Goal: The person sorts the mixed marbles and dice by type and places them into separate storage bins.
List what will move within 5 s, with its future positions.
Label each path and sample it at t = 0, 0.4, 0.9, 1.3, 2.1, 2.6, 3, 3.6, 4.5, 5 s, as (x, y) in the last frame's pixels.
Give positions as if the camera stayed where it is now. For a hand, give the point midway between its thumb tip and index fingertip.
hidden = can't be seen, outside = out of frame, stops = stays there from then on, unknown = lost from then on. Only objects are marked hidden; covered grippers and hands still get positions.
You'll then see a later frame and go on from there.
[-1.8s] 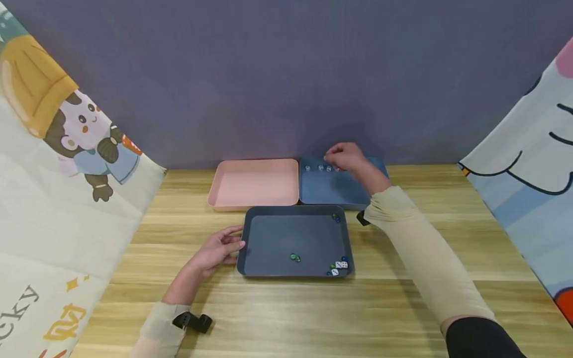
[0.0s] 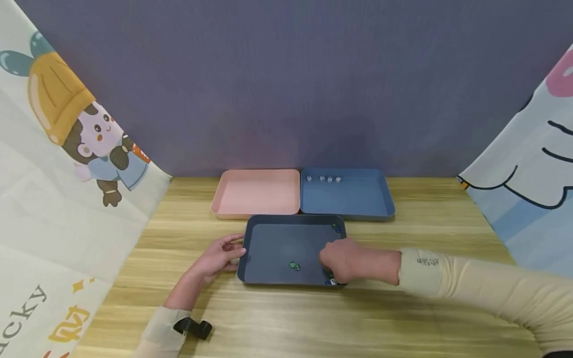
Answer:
white die: hidden hidden hidden (315, 257) (314, 235) (320, 215) (331, 197) (342, 177) (346, 173) (348, 180)
right hand: (339, 274) (338, 271) (334, 269) (320, 260) (315, 239) (321, 219) (333, 200) (344, 178) (351, 172) (352, 172)

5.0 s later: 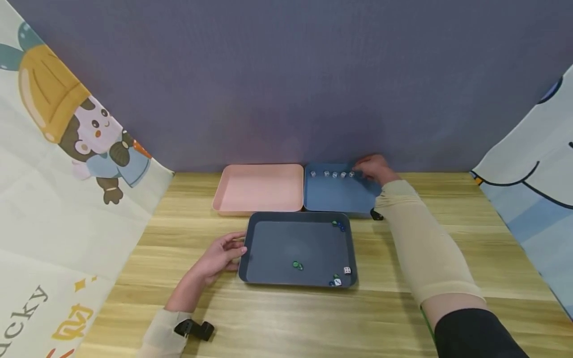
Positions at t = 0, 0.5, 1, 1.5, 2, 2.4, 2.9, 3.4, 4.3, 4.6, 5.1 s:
white die: (338, 282) (338, 282) (338, 282) (338, 282) (338, 282) (338, 282) hidden hidden (328, 268) (335, 260) (337, 242)
right hand: (358, 168) (359, 163) (340, 172) (321, 201) (315, 261) (334, 284) (346, 286) (342, 282) (335, 272) (341, 265) (341, 247)

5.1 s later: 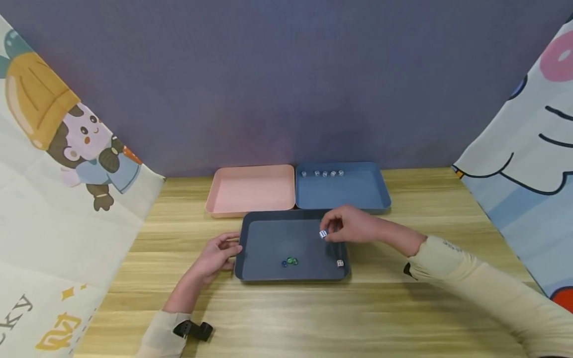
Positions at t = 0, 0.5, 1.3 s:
white die: (323, 234) (326, 211) (339, 181)
right hand: (327, 238) (329, 216) (342, 183)

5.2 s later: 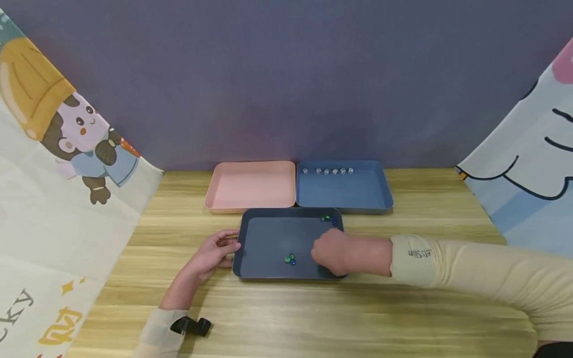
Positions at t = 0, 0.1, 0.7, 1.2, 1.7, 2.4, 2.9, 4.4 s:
white die: hidden hidden hidden hidden hidden (326, 259) (318, 252) (330, 193)
right hand: (332, 265) (331, 266) (332, 269) (333, 267) (333, 266) (332, 259) (323, 255) (333, 198)

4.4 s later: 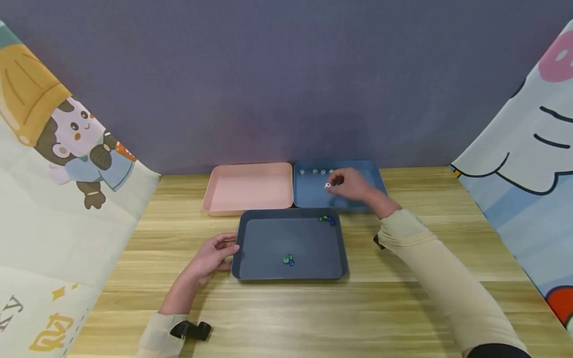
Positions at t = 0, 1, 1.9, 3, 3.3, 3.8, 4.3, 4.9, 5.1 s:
white die: (328, 185) hidden (352, 175) stops
right hand: (331, 189) (355, 173) (360, 169) (352, 175) (346, 192) (345, 218) (340, 228) (339, 230) (339, 232)

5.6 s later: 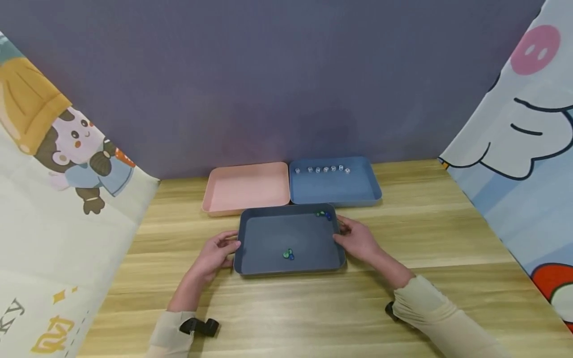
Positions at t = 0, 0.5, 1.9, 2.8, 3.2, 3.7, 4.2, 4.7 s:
green glass marble: (318, 214) (318, 214) (319, 214) (321, 206) (302, 194) (279, 182) (280, 174) (284, 174)
left hand: (241, 239) (239, 233) (318, 222) (323, 205) (305, 195) (280, 183) (282, 172) (286, 174)

